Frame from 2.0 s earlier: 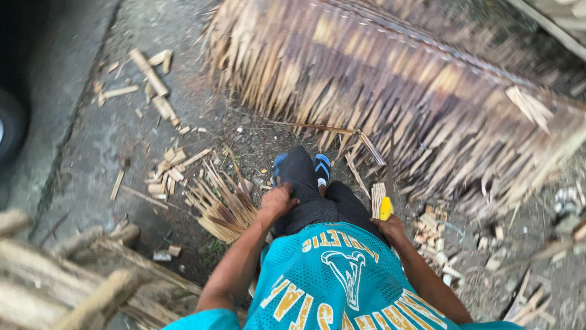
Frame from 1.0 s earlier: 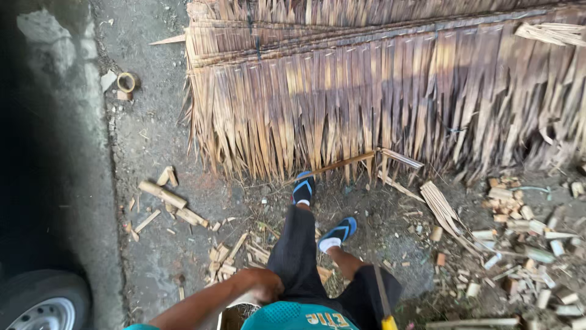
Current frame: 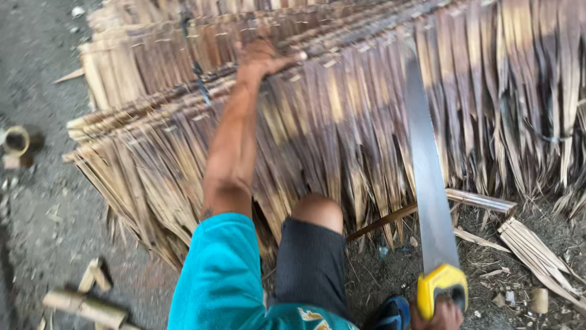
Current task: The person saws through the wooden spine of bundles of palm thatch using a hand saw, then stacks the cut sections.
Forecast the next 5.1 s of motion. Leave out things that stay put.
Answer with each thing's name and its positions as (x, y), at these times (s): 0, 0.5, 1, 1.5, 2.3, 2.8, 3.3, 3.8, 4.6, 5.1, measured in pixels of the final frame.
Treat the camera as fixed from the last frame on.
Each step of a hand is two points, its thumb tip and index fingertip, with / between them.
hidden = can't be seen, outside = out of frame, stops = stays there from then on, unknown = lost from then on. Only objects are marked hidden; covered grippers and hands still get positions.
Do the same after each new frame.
hand saw with yellow handle: (432, 197) (278, 130) (227, 155) (197, 135) (348, 151) (351, 172) (320, 124) (325, 148) (289, 76) (303, 106)
tied bundle of palm thatch: (348, 115) (305, 154) (306, 156) (310, 143) (336, 126) (338, 133) (322, 140) (314, 143) (320, 144) (313, 143)
left hand: (296, 58)/(254, 34) (295, 119)/(283, 103) (267, 125)/(253, 108) (273, 131)/(257, 101) (305, 88)/(277, 67) (298, 100)/(272, 86) (296, 107)/(273, 89) (289, 128)/(260, 94) (293, 123)/(269, 97) (278, 108)/(266, 100)
right hand: (418, 288)/(436, 286) (384, 166)/(384, 153) (324, 152)/(308, 137) (316, 165)/(311, 144) (371, 229)/(384, 192) (389, 239)/(394, 234) (351, 196)/(356, 192) (363, 210)/(361, 199) (327, 146)/(330, 149) (344, 188)/(346, 187)

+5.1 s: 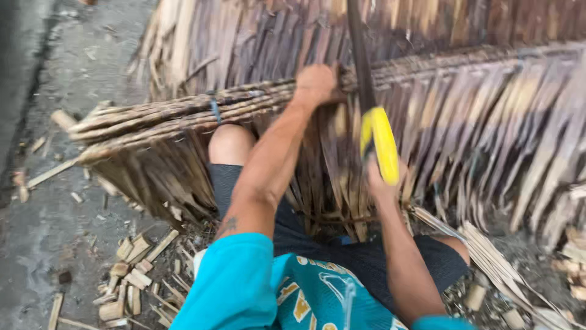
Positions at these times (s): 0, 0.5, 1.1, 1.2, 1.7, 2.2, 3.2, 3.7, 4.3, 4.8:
hand saw with yellow handle: (364, 84) (355, 67) (357, 66) (360, 90) (355, 92) (348, 82) (352, 94) (345, 81) (354, 128) (351, 147)
tied bundle of palm thatch: (357, 128) (360, 128) (366, 128) (367, 127) (364, 130) (361, 133) (360, 142) (361, 139) stops
left hand: (337, 84)/(328, 74) (340, 107)/(328, 73) (337, 105)/(331, 69) (336, 104)/(328, 69) (332, 110)/(323, 81) (332, 109)/(324, 83) (335, 107)/(323, 84) (329, 115)/(323, 87) (323, 110)/(316, 81) (313, 107)/(301, 80)
right hand: (374, 173)/(376, 173) (367, 158)/(370, 158) (364, 148)/(365, 153) (368, 177)/(370, 180) (367, 179)/(369, 179) (366, 162)/(370, 168) (368, 172)/(370, 178) (364, 158)/(367, 165) (374, 198)/(375, 200) (381, 219)/(382, 212)

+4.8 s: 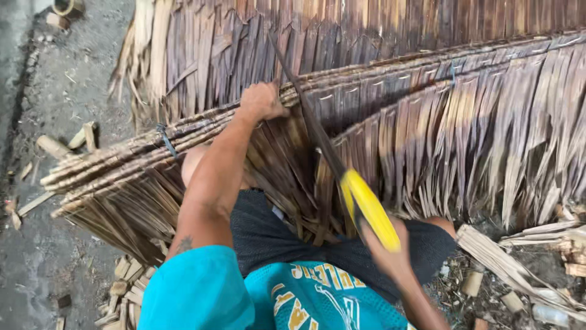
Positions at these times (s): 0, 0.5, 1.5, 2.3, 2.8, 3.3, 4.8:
hand saw with yellow handle: (330, 154) (309, 104) (238, 67) (229, 46) (235, 57) (392, 69) (487, 36)
tied bundle of palm thatch: (339, 142) (339, 142) (409, 116) (409, 116) (409, 116) (450, 138) (467, 157)
short section of palm thatch: hidden hidden (167, 192) (118, 155) (88, 132) stops
left hand: (289, 116)/(275, 90) (290, 119)/(275, 92) (235, 133)/(223, 102) unknown
right hand: (366, 225)/(366, 217) (345, 180)/(347, 183) (282, 115)/(287, 115) (269, 99)/(271, 88) (265, 111)/(263, 100) (385, 141)/(393, 137) (455, 132)/(466, 116)

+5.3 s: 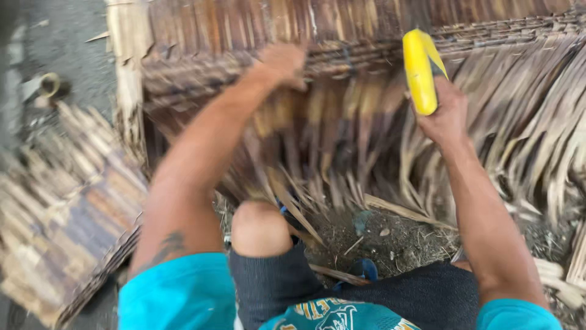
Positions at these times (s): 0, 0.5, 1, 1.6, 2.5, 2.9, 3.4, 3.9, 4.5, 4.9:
hand saw with yellow handle: (418, 50) (357, 35) (266, 37) (226, 91) (202, 49) (373, 18) (419, 41) (401, 61) (342, 109) (344, 106)
tied bundle of palm thatch: (366, 105) (338, 107) (339, 83) (327, 79) (339, 110) (323, 123) (311, 113) (321, 115) (323, 112) (328, 107)
left hand: (300, 91)/(301, 41) (223, 135)/(210, 88) (315, 65)/(308, 52) (317, 64)/(306, 42) (320, 87)/(317, 71) (320, 101)/(322, 67) (319, 96)/(318, 56) (312, 94)/(311, 56) (304, 84)/(314, 53) (303, 84)/(316, 52)
right hand: (414, 95)/(427, 94) (425, 95)/(403, 88) (340, 82)/(328, 57) (318, 86)/(301, 69) (316, 95)/(322, 75) (340, 68)/(346, 68) (365, 56)/(360, 59) (368, 130)/(382, 112) (363, 178)/(364, 169) (368, 175)/(369, 171)

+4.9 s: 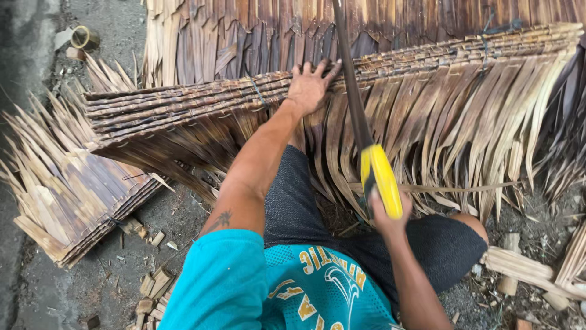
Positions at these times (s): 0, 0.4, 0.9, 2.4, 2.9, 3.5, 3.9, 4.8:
hand saw with yellow handle: (359, 119) (372, 145) (358, 82) (352, 96) (354, 62) (356, 107) (345, 77) (353, 85)
tied bundle of palm thatch: (348, 115) (352, 114) (362, 116) (346, 132) (357, 130) (352, 127) (350, 125) (357, 129)
left hand: (320, 92)/(338, 60) (328, 92)/(341, 56) (332, 85)/(328, 65) (330, 97)/(323, 81) (332, 96)/(324, 84) (328, 100)/(320, 82) (325, 93)/(318, 79) (323, 99)/(322, 81)
right hand: (376, 195)/(377, 191) (386, 212)/(387, 206) (363, 146)/(365, 145) (361, 163)/(363, 165) (368, 140)/(368, 145) (369, 186)/(372, 187) (362, 154)/(361, 157) (370, 166)/(371, 168)

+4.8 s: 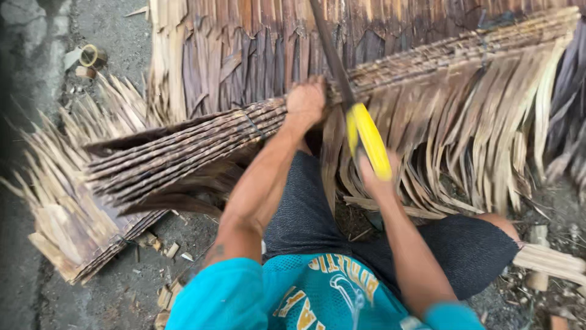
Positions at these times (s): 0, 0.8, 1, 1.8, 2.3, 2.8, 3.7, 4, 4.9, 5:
hand saw with yellow handle: (342, 82) (339, 79) (346, 104) (322, 116) (343, 120) (463, 209) (463, 228) (355, 134) (388, 200) (386, 208)
tied bundle of palm thatch: (343, 128) (444, 103) (444, 103) (444, 103) (444, 103) (407, 111) (224, 154) (86, 181) (46, 184) (46, 184)
short section of palm thatch: hidden (208, 142) (195, 138) (135, 182) (98, 209) (98, 209) (98, 209) (98, 209) hidden hidden
left hand: (316, 98)/(314, 79) (316, 110)/(311, 85) (308, 111)/(301, 81) unknown
right hand: (364, 163)/(365, 165) (358, 139)/(359, 146) (379, 169)/(378, 168) (358, 158)/(364, 158) (384, 179)/(390, 177) (432, 318)/(441, 306) (454, 226)/(448, 225) (392, 213)/(393, 207) (322, 281)/(346, 260) (313, 275)/(341, 253)

